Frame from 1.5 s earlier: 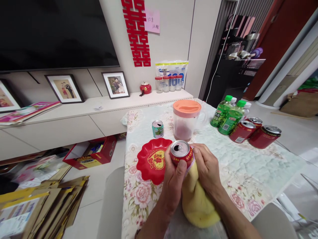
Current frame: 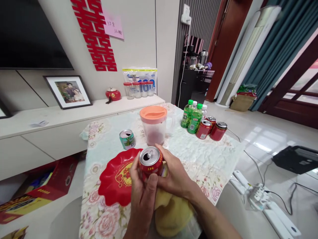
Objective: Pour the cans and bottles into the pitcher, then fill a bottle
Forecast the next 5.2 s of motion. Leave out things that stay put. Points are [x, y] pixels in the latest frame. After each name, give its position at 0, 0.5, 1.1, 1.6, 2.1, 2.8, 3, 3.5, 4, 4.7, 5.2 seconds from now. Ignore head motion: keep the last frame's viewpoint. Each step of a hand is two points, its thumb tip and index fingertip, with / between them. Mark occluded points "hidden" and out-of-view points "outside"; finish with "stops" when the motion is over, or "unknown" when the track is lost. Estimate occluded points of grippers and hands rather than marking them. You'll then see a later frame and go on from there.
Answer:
red drink can: [151, 163] [182, 142] [215, 137] stops
yellow cloth: [172, 209] [179, 193] [179, 189] [179, 188] [179, 189] [178, 190] [173, 187] stops
teal drink can: [127, 139] [127, 139] [127, 139] [127, 139] [127, 139] [127, 139] [127, 139] [128, 138] [122, 153] [127, 154] [131, 155]
left hand: [152, 171]/[138, 155] [174, 185]/[164, 165] [171, 191]/[177, 175] [172, 191]/[177, 176] [172, 192]/[177, 176] [162, 193]/[160, 175] [129, 167]/[123, 155] [133, 141]/[118, 127] [127, 155]/[114, 142] unknown
right hand: [150, 176]/[152, 146] [176, 151]/[185, 129] [209, 140]/[215, 135] [210, 140]/[214, 139] [207, 142]/[213, 141] [215, 147]/[218, 149] [214, 147]/[216, 150] [195, 151]/[197, 151] [195, 152]/[197, 152] [193, 151]/[196, 150] [178, 113]/[176, 117]

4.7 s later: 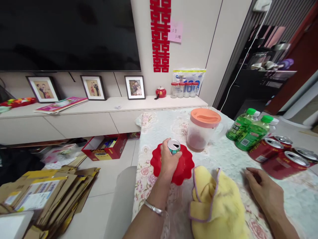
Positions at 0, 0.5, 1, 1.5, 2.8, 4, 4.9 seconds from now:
teal drink can: [172, 147] [175, 149] [173, 150] [175, 151] [177, 151] stops
clear pitcher with orange lid: [202, 129] [202, 129] [201, 129] [209, 135] [202, 146] [197, 145] [196, 145]
right hand: [244, 171]/[246, 171] [235, 122]/[228, 125] [220, 120]/[222, 128] [225, 118]/[229, 119] [208, 131]/[213, 129] [203, 131]/[207, 130] [200, 130]/[204, 129]

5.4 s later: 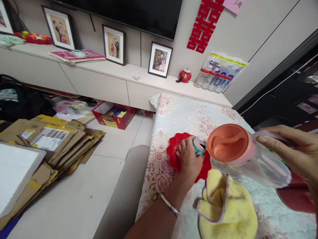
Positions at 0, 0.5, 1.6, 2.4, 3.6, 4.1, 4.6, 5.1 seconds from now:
right hand: [258, 139]/[258, 137] [256, 138]/[256, 137] [253, 136]/[252, 135] [253, 135]/[252, 133] [256, 135]/[255, 134] stops

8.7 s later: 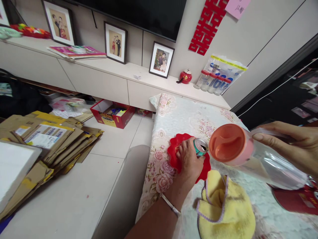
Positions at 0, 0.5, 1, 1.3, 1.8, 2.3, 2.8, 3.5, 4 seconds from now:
right hand: [256, 138]/[254, 136] [256, 138]/[253, 135] [254, 137]/[252, 135] [254, 137]/[252, 135] [253, 137]/[251, 135] [253, 137]/[250, 134] [252, 136]/[249, 134] [251, 136]/[248, 133] [249, 135]/[247, 134]

